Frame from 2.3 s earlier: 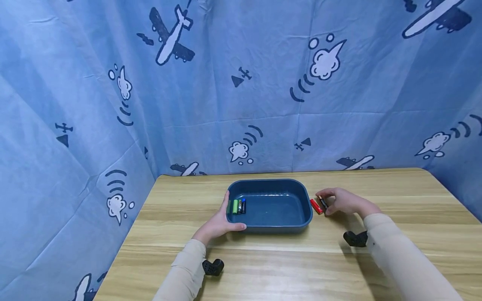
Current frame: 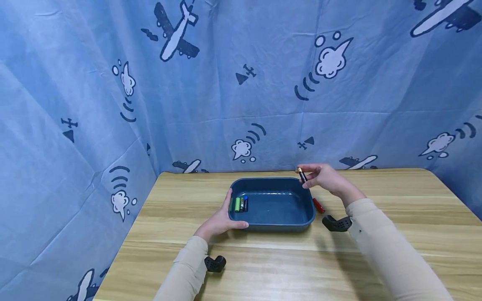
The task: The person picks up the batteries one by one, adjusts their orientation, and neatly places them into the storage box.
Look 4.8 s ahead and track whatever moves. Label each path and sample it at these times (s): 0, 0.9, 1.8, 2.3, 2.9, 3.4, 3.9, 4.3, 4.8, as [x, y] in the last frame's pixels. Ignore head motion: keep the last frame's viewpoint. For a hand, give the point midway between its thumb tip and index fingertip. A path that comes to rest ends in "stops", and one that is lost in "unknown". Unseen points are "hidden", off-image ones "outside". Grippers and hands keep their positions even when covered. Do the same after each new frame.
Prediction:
black and gold battery: [302, 176] [293, 175] [285, 176] [280, 177] [275, 177] [272, 178] [267, 181] [265, 182] [262, 186]
right hand: [308, 176] [299, 175] [291, 177] [286, 177] [281, 177] [278, 178] [273, 180] [271, 183] [269, 184]

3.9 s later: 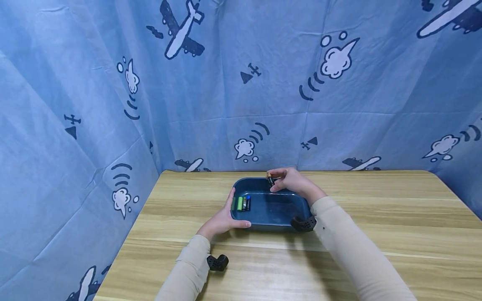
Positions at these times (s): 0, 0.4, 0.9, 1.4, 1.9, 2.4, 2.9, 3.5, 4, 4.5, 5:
black and gold battery: [270, 181] [268, 182] [265, 186] [263, 187] [260, 196] [253, 201] stops
right hand: [277, 180] [274, 183] [272, 184] [271, 187] [266, 198] [260, 203] [258, 204] [258, 204] [265, 184] [316, 178] [326, 208]

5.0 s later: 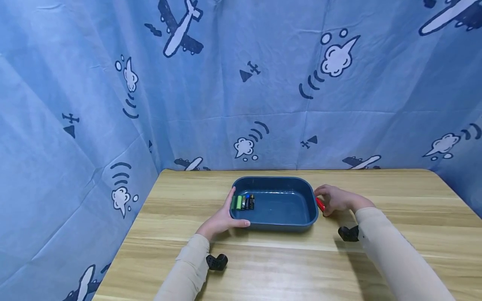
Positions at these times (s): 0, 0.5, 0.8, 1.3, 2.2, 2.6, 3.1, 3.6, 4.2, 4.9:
red battery: [320, 205] [321, 202] [325, 193] [322, 185] [315, 179] [310, 177] [305, 176] [298, 176] [287, 178] [279, 180]
right hand: [325, 207] [329, 205] [332, 196] [329, 187] [322, 181] [317, 179] [312, 178] [306, 178] [295, 179] [286, 182]

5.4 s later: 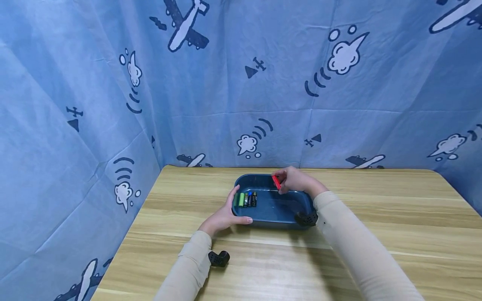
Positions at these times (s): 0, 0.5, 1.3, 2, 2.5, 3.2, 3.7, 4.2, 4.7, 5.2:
red battery: [276, 182] [272, 186] [266, 189] [262, 194] [259, 196] [257, 197] [259, 199] [258, 199] [265, 199] [263, 200]
right hand: [284, 185] [280, 188] [274, 191] [268, 197] [266, 200] [265, 200] [267, 197] [271, 192] [294, 190] [274, 194]

